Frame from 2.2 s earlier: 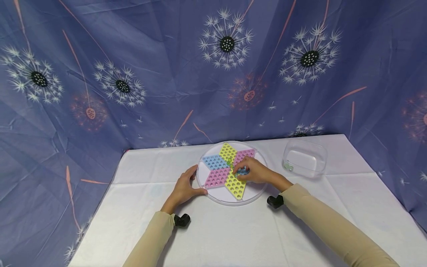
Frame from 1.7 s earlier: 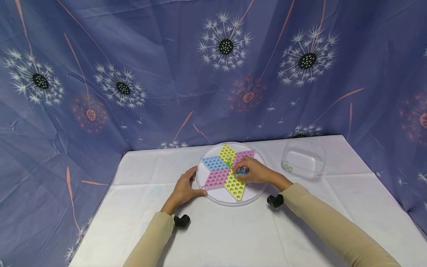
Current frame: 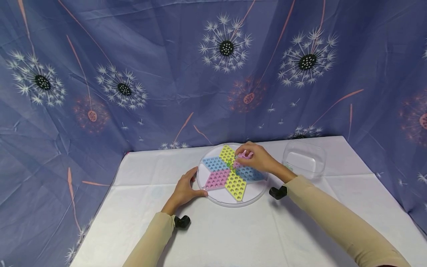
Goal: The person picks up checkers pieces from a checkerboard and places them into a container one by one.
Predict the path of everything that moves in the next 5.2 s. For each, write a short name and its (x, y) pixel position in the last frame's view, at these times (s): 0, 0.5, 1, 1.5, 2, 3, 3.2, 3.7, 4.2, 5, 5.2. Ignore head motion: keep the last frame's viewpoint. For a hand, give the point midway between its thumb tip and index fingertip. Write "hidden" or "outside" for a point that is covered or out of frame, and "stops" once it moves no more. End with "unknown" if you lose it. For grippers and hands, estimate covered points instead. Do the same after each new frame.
clear whitish glass marble: (236, 157) (248, 154) (267, 150) (281, 149) (291, 149) (292, 151) (291, 152) (291, 153) (292, 153) (288, 159) (288, 159)
right hand: (240, 159) (251, 155) (270, 151) (285, 149) (295, 147) stops

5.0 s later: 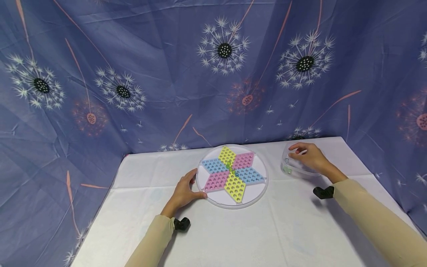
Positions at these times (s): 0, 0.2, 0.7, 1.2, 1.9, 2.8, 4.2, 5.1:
blue glass marble: (236, 174) (236, 174) (236, 174) (236, 174) (236, 174) (236, 174) (236, 174) (234, 157)
right hand: (293, 152) (292, 151) (288, 148) (272, 148) (251, 156) (240, 173) (241, 176) (238, 159)

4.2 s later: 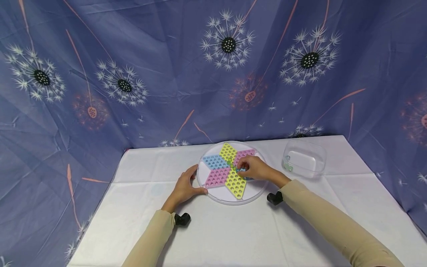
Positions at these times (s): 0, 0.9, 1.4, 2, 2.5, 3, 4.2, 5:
blue glass marble: (238, 171) (236, 154) (236, 153) (245, 152) (267, 146) (285, 145) (297, 150) (295, 152)
right hand: (242, 173) (240, 156) (240, 155) (249, 153) (271, 148) (288, 146) (301, 151) (300, 154)

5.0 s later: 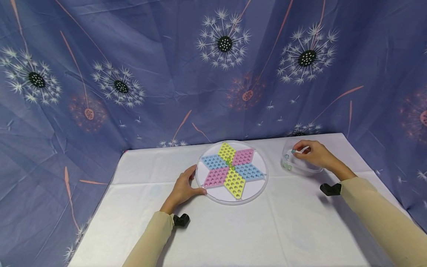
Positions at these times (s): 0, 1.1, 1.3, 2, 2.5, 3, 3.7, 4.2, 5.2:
blue glass marble: (294, 151) (289, 159) stops
right hand: (298, 153) (297, 147) (294, 145) (280, 139) (266, 139) (251, 142) (240, 147) (236, 156) (236, 169)

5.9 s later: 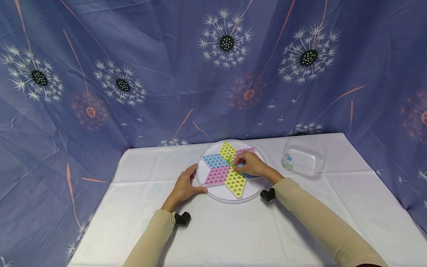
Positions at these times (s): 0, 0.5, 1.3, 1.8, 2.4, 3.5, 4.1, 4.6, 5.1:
yellow-green glass marble: (234, 166) (234, 166) (235, 160) (233, 154) (234, 154) (254, 143) (279, 138) (290, 138) (294, 140)
right hand: (238, 168) (238, 169) (239, 163) (238, 155) (238, 155) (258, 144) (283, 139) (292, 138) (298, 139)

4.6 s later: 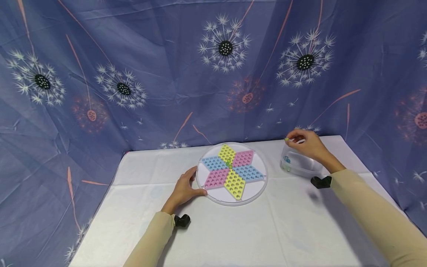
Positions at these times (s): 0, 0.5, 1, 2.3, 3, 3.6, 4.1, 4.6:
yellow-green glass marble: (287, 140) (291, 141) (292, 146) (306, 162) (306, 162) (306, 162) hidden hidden
right hand: (290, 140) (296, 141) (296, 147) (295, 147) (293, 143) (280, 139) (269, 138) (257, 140)

